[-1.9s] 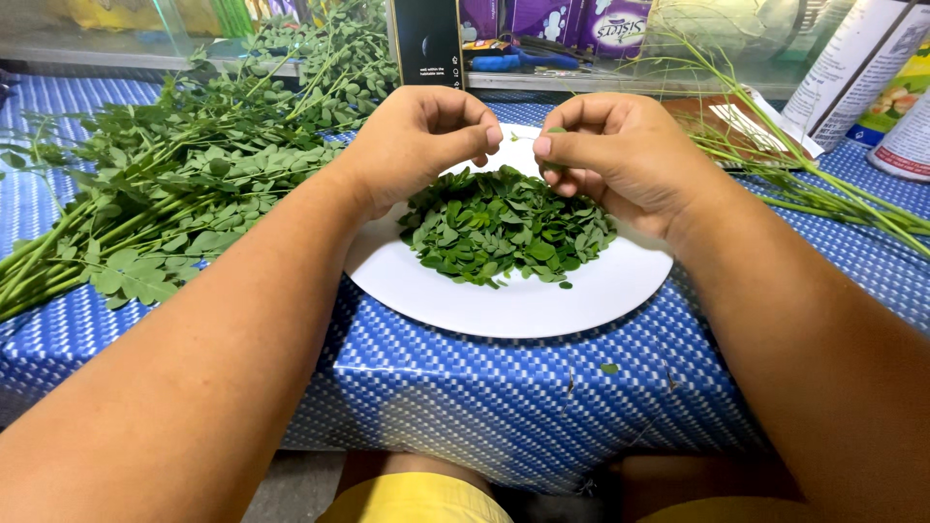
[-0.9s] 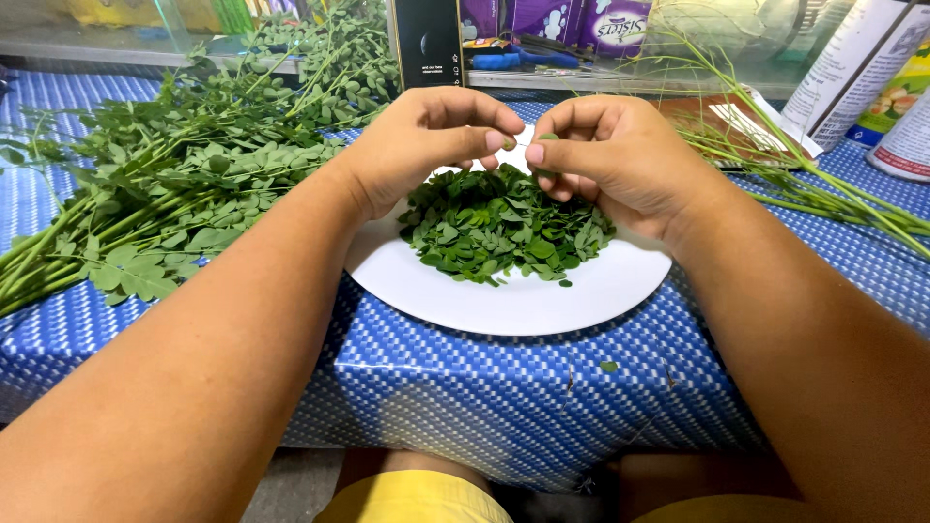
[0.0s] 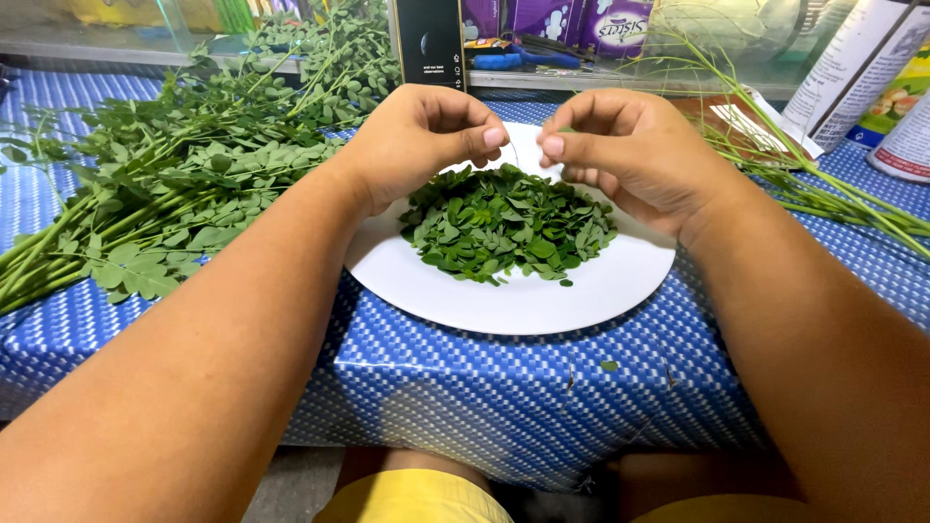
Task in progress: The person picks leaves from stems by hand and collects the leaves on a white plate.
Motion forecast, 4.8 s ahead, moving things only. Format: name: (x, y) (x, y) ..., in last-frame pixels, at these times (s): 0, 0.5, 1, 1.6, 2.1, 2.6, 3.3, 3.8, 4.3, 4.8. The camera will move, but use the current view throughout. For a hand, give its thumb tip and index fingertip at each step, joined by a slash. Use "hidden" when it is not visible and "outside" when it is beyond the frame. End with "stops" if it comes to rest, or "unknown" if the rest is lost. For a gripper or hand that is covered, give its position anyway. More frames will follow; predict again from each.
small moringa sprig: (514, 150) (516, 147) (663, 140) hidden hidden hidden hidden hidden hidden hidden
left hand: (502, 137)/(502, 142) (506, 141)/(505, 146) (505, 157)/(510, 153) (495, 147)/(489, 151) (492, 136)/(500, 157) (500, 139)/(512, 154) (486, 135)/(495, 135) (507, 137)/(503, 142) (504, 153)/(504, 153) (505, 168)/(503, 171)
right hand: (551, 152)/(551, 137) (519, 158)/(521, 145) (663, 144)/(665, 128) (560, 161)/(542, 138) (600, 187)/(602, 173) (632, 173)/(635, 171) (544, 181)/(517, 170) (542, 144)/(538, 137) (536, 130)/(532, 126) (537, 154)/(536, 142)

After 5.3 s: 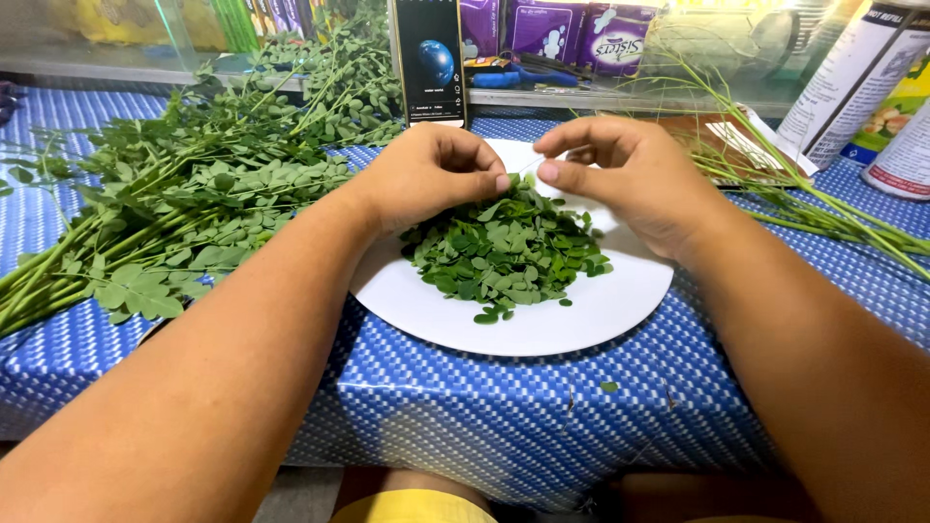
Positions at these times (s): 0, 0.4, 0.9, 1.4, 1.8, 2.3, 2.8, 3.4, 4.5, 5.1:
small moringa sprig: (520, 174) (510, 184) (479, 161) (499, 166) (514, 170) (504, 175) (513, 171) (511, 166) hidden hidden
left hand: (503, 186)/(502, 188) (502, 189)/(504, 191) (470, 165)/(481, 163) (475, 164)/(481, 169) (503, 174)/(496, 172) (500, 170)/(497, 169) (500, 178)/(500, 178) (496, 175)/(494, 177) (497, 147)/(505, 163) (481, 128)/(507, 161)
right hand: (552, 173)/(544, 152) (566, 148)/(564, 146) (658, 139)/(655, 113) (510, 175)/(514, 179) (521, 172)/(519, 168) (508, 176)/(508, 161) (528, 175)/(529, 160) (537, 171)/(534, 153) (530, 239)/(547, 172) (501, 219)/(522, 129)

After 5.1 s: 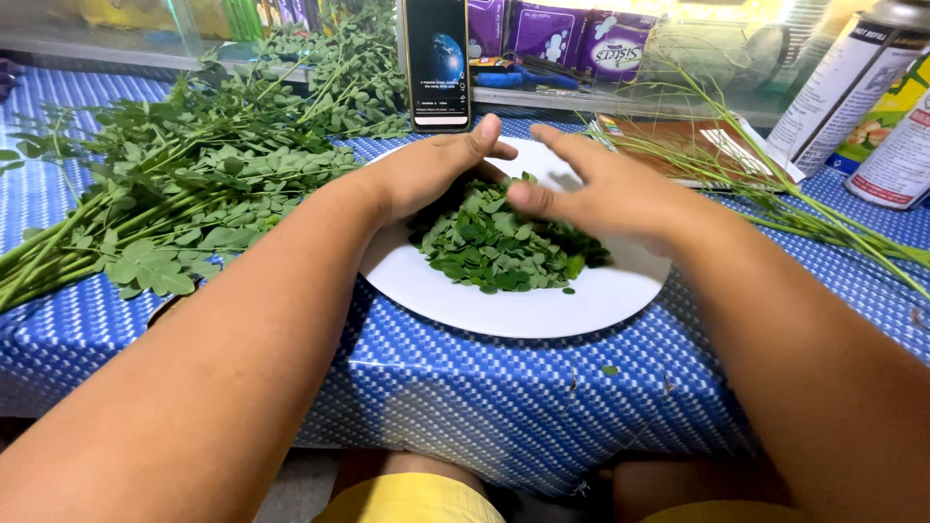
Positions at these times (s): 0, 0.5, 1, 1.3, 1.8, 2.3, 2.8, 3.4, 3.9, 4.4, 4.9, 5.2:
left hand: (493, 123)/(513, 157) (472, 237)/(505, 152) (488, 194)/(513, 113) (474, 165)/(492, 122) (451, 236)/(497, 156) (479, 202)/(497, 169) (468, 219)/(465, 208) (497, 177)/(497, 167) (512, 161)/(507, 168) (513, 167)/(513, 167) (513, 174)/(512, 177) (508, 174)/(508, 176)
right hand: (510, 211)/(529, 127) (556, 141)/(525, 157) (538, 227)/(504, 160) (530, 233)/(512, 198) (587, 127)/(560, 130) (555, 178)/(551, 156) (551, 175)/(542, 160) (525, 179)/(523, 141) (537, 162)/(533, 161) (536, 159)/(528, 149) (521, 176)/(530, 168) (537, 170)/(542, 161)

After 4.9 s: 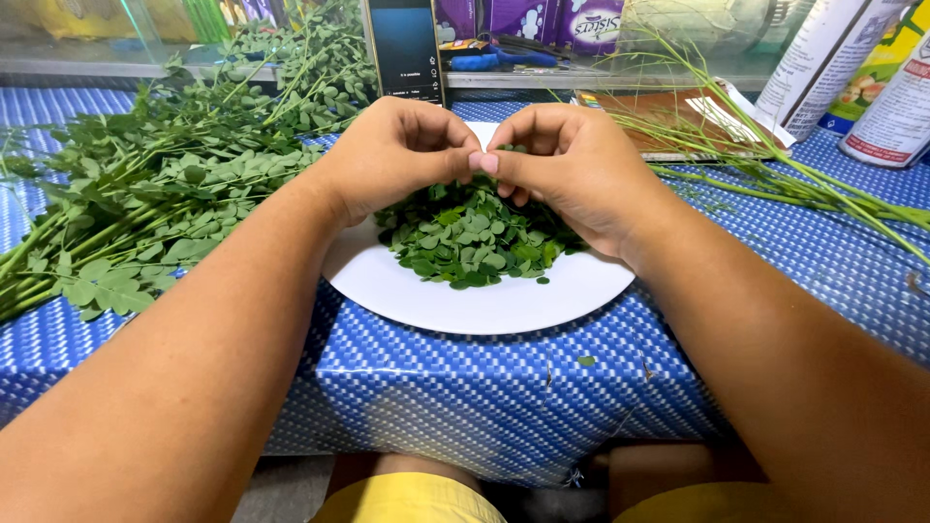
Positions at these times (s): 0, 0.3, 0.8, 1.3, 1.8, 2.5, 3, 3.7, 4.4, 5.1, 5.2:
small moringa sprig: (485, 154) (485, 156) (487, 149) (479, 151) (488, 156) (586, 110) hidden hidden hidden hidden hidden
small moringa sprig: hidden hidden hidden hidden hidden hidden hidden (512, 180) (501, 153) (492, 150) (492, 151)
left hand: (476, 163)/(476, 167) (470, 164)/(471, 166) (464, 159)/(467, 159) (464, 156)/(462, 158) (466, 168)/(467, 170) (457, 150)/(467, 153) (463, 140)/(469, 139) (455, 120)/(462, 118) (484, 154)/(487, 146) (481, 156)/(483, 155) (482, 158)/(484, 157)
right hand: (480, 165)/(490, 156) (497, 158)/(503, 147) (522, 147)/(523, 137) (520, 151)/(520, 131) (511, 152)/(509, 152) (603, 114)/(602, 109) (498, 143)/(492, 159) (524, 195)/(511, 183) (503, 170)/(498, 136) (496, 159)/(496, 147) (498, 161)/(498, 150)

